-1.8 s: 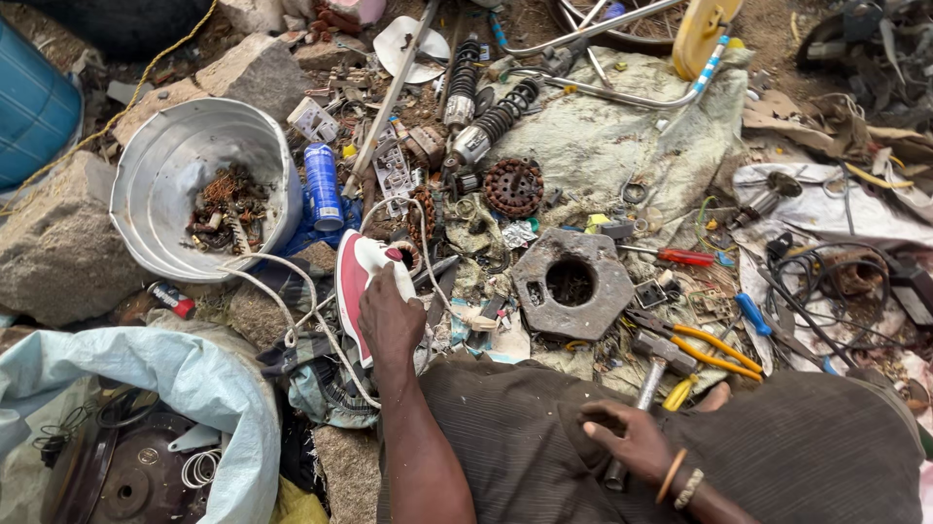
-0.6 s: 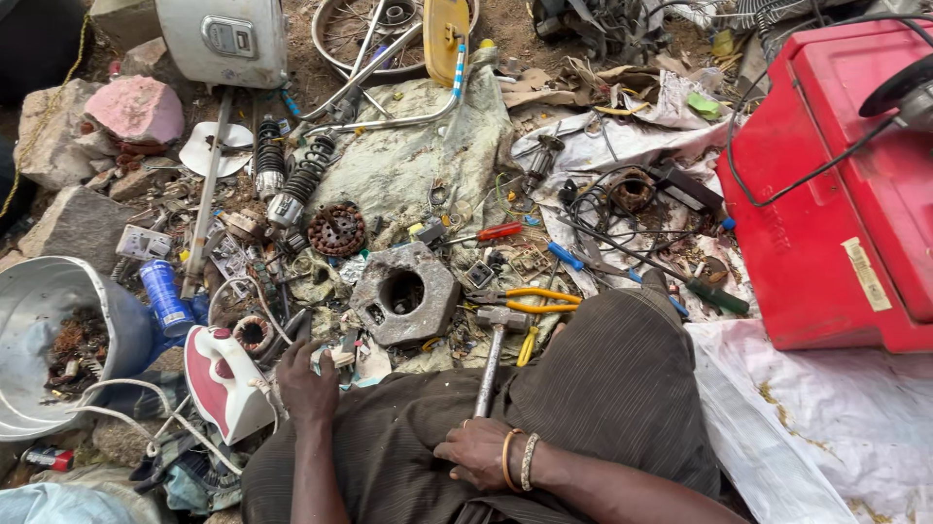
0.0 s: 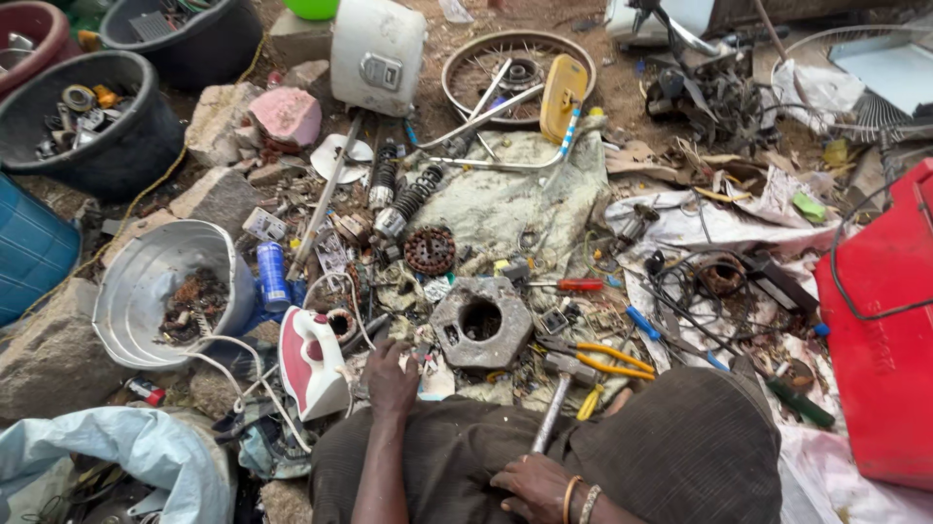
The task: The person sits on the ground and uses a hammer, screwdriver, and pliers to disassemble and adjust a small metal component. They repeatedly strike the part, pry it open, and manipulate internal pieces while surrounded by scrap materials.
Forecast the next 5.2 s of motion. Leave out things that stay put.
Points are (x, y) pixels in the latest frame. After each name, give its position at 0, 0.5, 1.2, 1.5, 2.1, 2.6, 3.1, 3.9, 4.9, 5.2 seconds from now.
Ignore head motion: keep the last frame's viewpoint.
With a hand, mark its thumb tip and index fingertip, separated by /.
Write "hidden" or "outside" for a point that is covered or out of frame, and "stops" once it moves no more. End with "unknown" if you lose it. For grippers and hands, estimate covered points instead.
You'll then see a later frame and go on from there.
hammer with steel handle: (555, 405) (560, 404) (523, 436) stops
small grey metal component with cable and green plug: (456, 147) (456, 147) (456, 147) (456, 147) (456, 147) (458, 155) (523, 213) (527, 380) (423, 336) (393, 319)
chrome tube frame with yellow plastic seat: (564, 148) (564, 148) (564, 148) (568, 172) (646, 237) (624, 262) stops
left hand: (413, 358)/(407, 350) (451, 356)/(448, 345) (487, 327)/(456, 319) (486, 334)/(456, 325) (480, 330)/(450, 321) (474, 330)/(443, 321) (481, 319)/(452, 308) (558, 403)/(522, 343) (449, 342)/(416, 326) (421, 330)/(384, 310)
right hand: (508, 508)/(498, 486) (507, 486)/(513, 469) (544, 216)/(550, 199) (534, 206)/(544, 194) (590, 262)/(604, 257) (428, 188)/(432, 181) (519, 199)/(522, 193) (568, 331)/(572, 322) (498, 422)/(507, 387) outside

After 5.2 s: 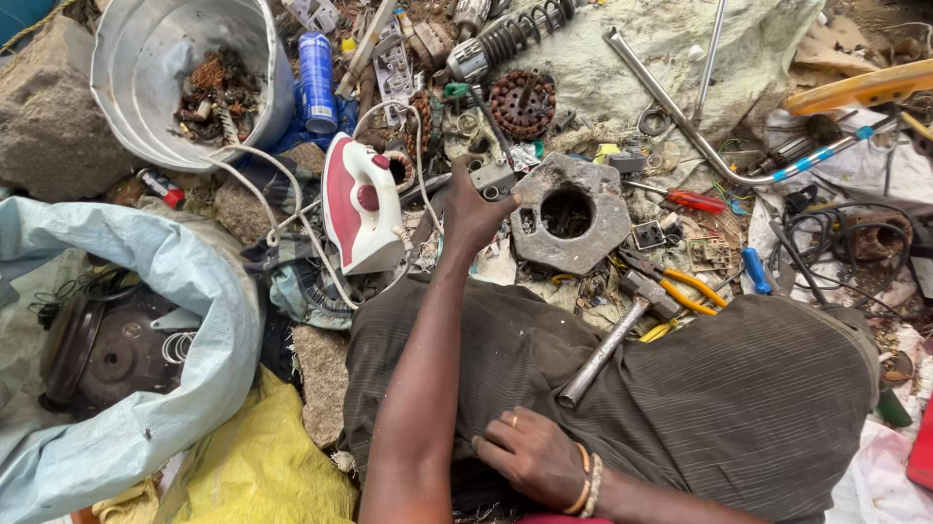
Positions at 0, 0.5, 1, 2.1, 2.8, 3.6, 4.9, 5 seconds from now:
small grey metal component with cable and green plug: (493, 179) (453, 179) (448, 163) (436, 151) (436, 151) (433, 150) (408, 157) (384, 160)
left hand: (519, 199)/(477, 160) (487, 195)/(440, 168) (479, 174)/(433, 148) (471, 159)/(424, 139) (471, 160)/(423, 139) (466, 159)/(419, 138) (444, 158)/(384, 143) (424, 163)/(375, 149)
right hand: (490, 460)/(481, 444) (527, 243)/(534, 241) (532, 219)/(536, 222) (554, 211)/(556, 217) (548, 224)/(538, 226) (540, 235)/(537, 232) (530, 195)/(510, 207) (524, 196)/(503, 206)

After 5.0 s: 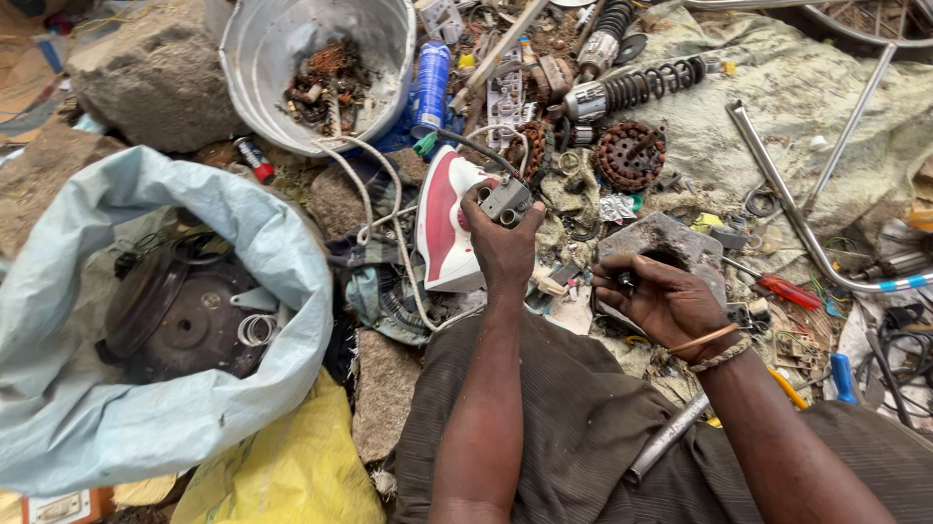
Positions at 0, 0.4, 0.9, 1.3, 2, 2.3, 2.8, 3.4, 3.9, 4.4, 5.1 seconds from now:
hammer with steel handle: (674, 429) (674, 429) hidden hidden (687, 435) (694, 439) (730, 420) (722, 370) (719, 365) (735, 416) (658, 448)
small grey metal component with cable and green plug: (506, 201) (474, 200) (442, 206) (422, 219) (559, 200) (683, 322) (662, 305) (657, 304) (655, 304) (661, 302) (658, 309)
small dark metal scrap piece: (624, 281) (633, 348) (614, 247) hidden hidden hidden hidden hidden hidden hidden hidden
left hand: (542, 209)/(493, 186) (507, 198)/(455, 184) (468, 192)/(425, 196) (446, 197)/(402, 209) (591, 219)/(539, 186) (678, 344)/(692, 290) (668, 342)/(664, 281) (645, 328)/(652, 279) (647, 329)/(654, 275) (676, 337)/(656, 277) (674, 353)/(672, 284)
right hand: (638, 261)/(612, 266) (636, 327)/(618, 332) (611, 227)/(599, 239) (532, 133)/(534, 130) (701, 389)/(701, 387) (673, 431)/(699, 414) (721, 401)/(735, 397) (697, 399)/(748, 352) (695, 389)/(738, 344) (714, 427)/(744, 396) (806, 315)/(811, 290)

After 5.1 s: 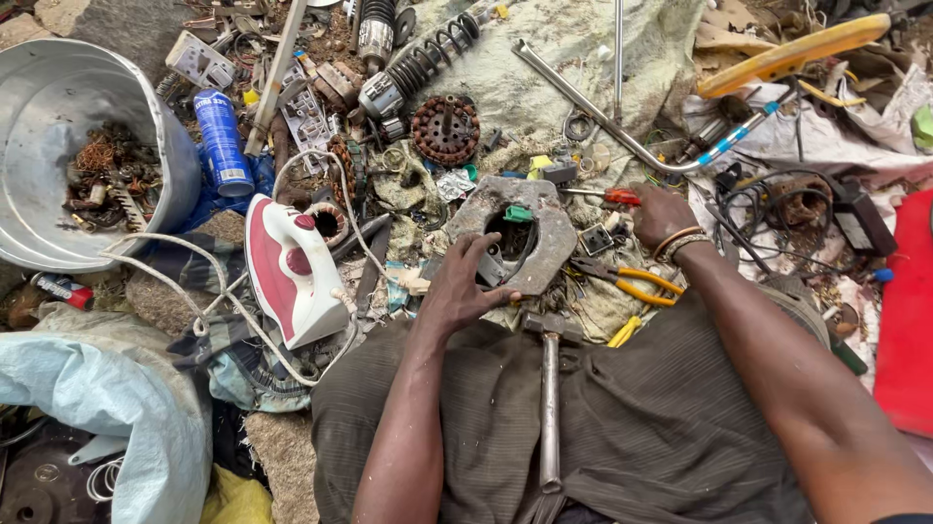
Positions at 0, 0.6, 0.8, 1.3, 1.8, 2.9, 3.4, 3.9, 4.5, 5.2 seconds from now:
red-handled screwdriver: (617, 196) (632, 192) (696, 190) (639, 230) (596, 213) (624, 259) (658, 327) (662, 355) (634, 373) (624, 389)
small grey metal component with cable and green plug: (493, 266) (489, 267) (492, 270) (496, 274) (497, 267) (507, 267) (506, 261) (515, 277) (499, 272) (506, 275)
left hand: (520, 303)/(497, 236) (519, 304)/(492, 235) (517, 309)/(495, 236) (495, 295)/(513, 265) (493, 289)/(513, 266) (512, 288)/(512, 249) (497, 285)/(510, 256) (528, 262)/(520, 255) (512, 258)/(509, 253) (515, 267)/(512, 263)
right hand: (635, 211)/(633, 185) (643, 208)/(657, 192) (693, 204)/(727, 177) (728, 253)/(616, 247) (673, 219)/(575, 230) (727, 279)/(665, 258) (745, 351)/(696, 323) (696, 363)/(676, 347) (643, 377)/(630, 370) (643, 379)/(619, 385)

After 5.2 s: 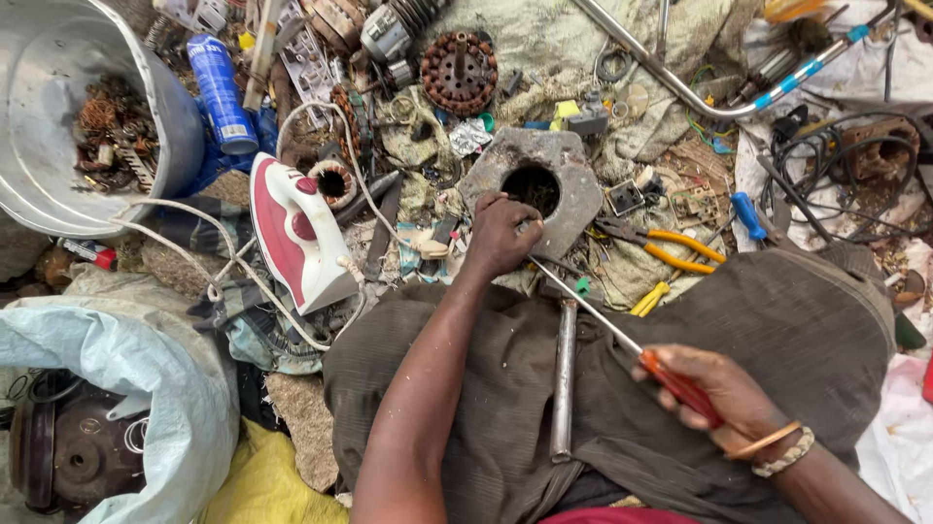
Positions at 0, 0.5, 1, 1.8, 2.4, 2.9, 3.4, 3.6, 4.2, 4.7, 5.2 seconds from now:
red-handled screwdriver: (650, 361) (634, 363) (632, 367) (672, 353) (683, 335) (689, 336) (673, 333) (690, 330) (689, 323) (689, 315) (721, 318)
small grey metal component with cable and green plug: (528, 236) (531, 234) (536, 237) (528, 268) (481, 213) (477, 170) (502, 198) (501, 206) (480, 207) (506, 195) (516, 234)
left hand: (538, 227)/(535, 222) (535, 224)/(533, 222) (536, 222)/(536, 221) (537, 202)/(538, 202) (537, 206)/(536, 207) (536, 210)/(535, 214) (537, 209)/(537, 210) (535, 209)/(535, 210) stops
right hand: (670, 355)/(644, 358) (644, 376)/(637, 355) (626, 386)/(631, 353) (678, 359)/(668, 337) (693, 337)/(681, 330) (698, 341)/(686, 338) (674, 348)/(679, 308) (695, 321)/(681, 331) (686, 324)/(679, 330) (691, 314)/(694, 329) (717, 336)/(725, 300)

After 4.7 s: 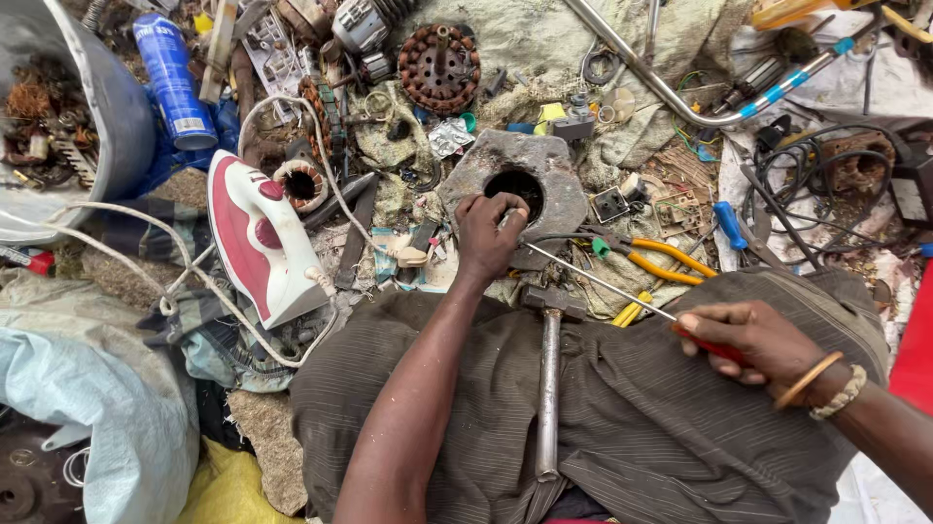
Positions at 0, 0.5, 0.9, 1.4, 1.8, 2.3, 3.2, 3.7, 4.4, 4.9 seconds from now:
hammer with steel handle: (550, 377) (550, 377) (550, 377) (550, 377) (550, 377) (552, 387) (543, 384) (551, 364) (562, 405) (562, 405)
red-handled screwdriver: (682, 326) (718, 334) (711, 263) (617, 302) stops
small grey metal component with cable and green plug: (518, 236) (532, 287) outside outside outside (534, 411) (520, 415) (520, 415) (520, 415) (519, 325)
flat dark metal chisel: (356, 237) (356, 237) (356, 237) (356, 237) (356, 237) (356, 237) (356, 237) (350, 257) (611, 318) (609, 300)
left hand: (524, 213)/(525, 213) (522, 211)/(520, 209) (474, 212)/(492, 210) (543, 296)/(550, 277) (579, 336)/(534, 267) (511, 257)/(517, 206) (378, 206)/(361, 190) (381, 196)/(372, 192) (567, 275)/(586, 247) (545, 279)/(554, 212)
right hand: (684, 326)/(685, 338) (713, 353)/(722, 315) (707, 273)/(721, 239) (563, 343)/(560, 311) (563, 332)/(554, 311) (545, 338)/(544, 318) (533, 334)/(531, 316) (545, 318)/(546, 305) (610, 321)/(650, 246) (638, 304)/(664, 260)

